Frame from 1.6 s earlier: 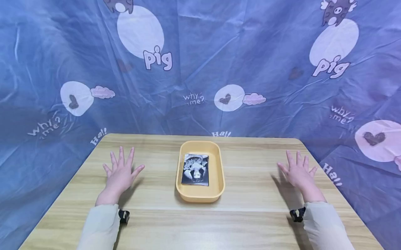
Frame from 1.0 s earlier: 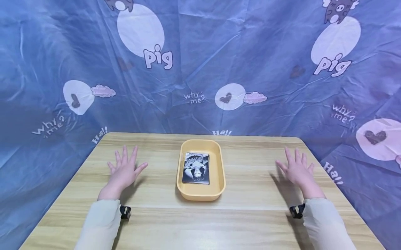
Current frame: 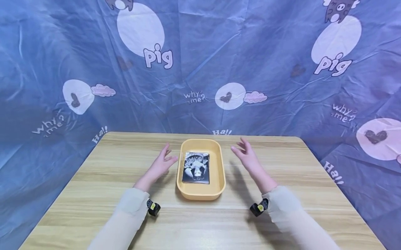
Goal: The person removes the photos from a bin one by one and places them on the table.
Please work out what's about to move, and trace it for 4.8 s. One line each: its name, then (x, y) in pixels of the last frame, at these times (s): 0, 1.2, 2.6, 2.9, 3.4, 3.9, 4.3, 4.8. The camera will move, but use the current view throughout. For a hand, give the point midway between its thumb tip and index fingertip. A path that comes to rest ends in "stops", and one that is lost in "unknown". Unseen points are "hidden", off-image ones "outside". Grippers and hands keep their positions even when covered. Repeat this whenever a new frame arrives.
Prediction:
black-and-white portrait photo: (196, 167) (195, 166) (193, 164) (194, 160) (225, 138) (240, 148) (238, 151) (235, 149)
left hand: (175, 152) (182, 165) stops
right hand: (242, 143) (207, 167) (205, 163) (208, 160) (240, 142) (254, 151) (252, 153) (249, 152)

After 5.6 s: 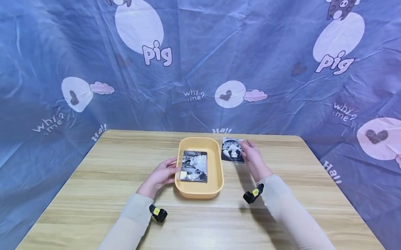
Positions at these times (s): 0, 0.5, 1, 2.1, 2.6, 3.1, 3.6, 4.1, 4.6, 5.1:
black-and-white photo with yellow patch: (194, 166) (194, 166) (194, 166) (191, 162) (191, 162) (192, 161) (192, 155) (214, 144) (247, 144) (258, 151)
right hand: (248, 142) (221, 146) (205, 162) (206, 164) (205, 162) (205, 160) (208, 156) (230, 145) (263, 147) (273, 154)

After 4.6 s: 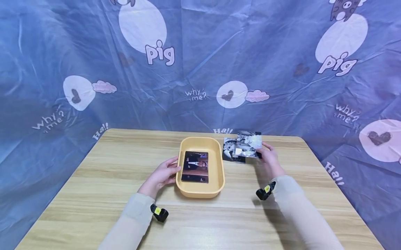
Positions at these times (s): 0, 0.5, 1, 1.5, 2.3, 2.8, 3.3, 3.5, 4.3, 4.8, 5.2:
black-and-white photo with yellow patch: (249, 144) (259, 151) (254, 152) stops
right hand: (264, 147) (274, 155) (270, 155) (272, 153) (242, 141) (214, 154) (205, 163) (203, 165) (204, 166) (205, 164) (208, 163)

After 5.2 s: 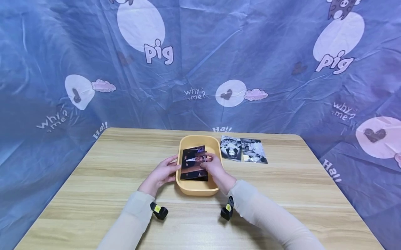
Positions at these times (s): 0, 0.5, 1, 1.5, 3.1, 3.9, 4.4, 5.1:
color photo of a man in a suit: (194, 162) (193, 161) (194, 158) (227, 140) (278, 153) stops
right hand: (207, 161) (206, 159) (207, 156) (242, 140) (292, 152) (297, 148) (272, 139) (216, 151)

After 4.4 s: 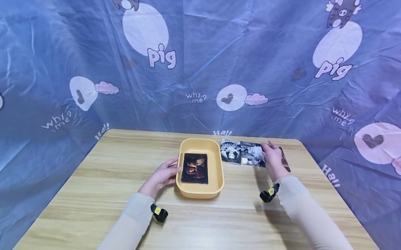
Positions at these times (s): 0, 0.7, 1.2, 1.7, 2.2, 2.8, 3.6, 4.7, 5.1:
right hand: (272, 143) (216, 153) (206, 164) (204, 169) (205, 169) (207, 169) (201, 171) (207, 168) (209, 166)

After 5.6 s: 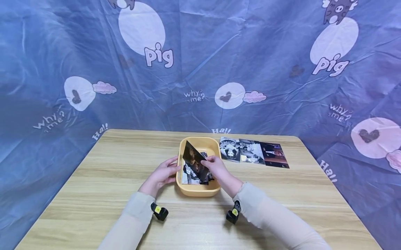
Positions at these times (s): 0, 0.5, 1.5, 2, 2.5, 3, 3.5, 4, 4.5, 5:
dark photo with amber figures: (195, 162) (199, 158) hidden hidden (297, 156) stops

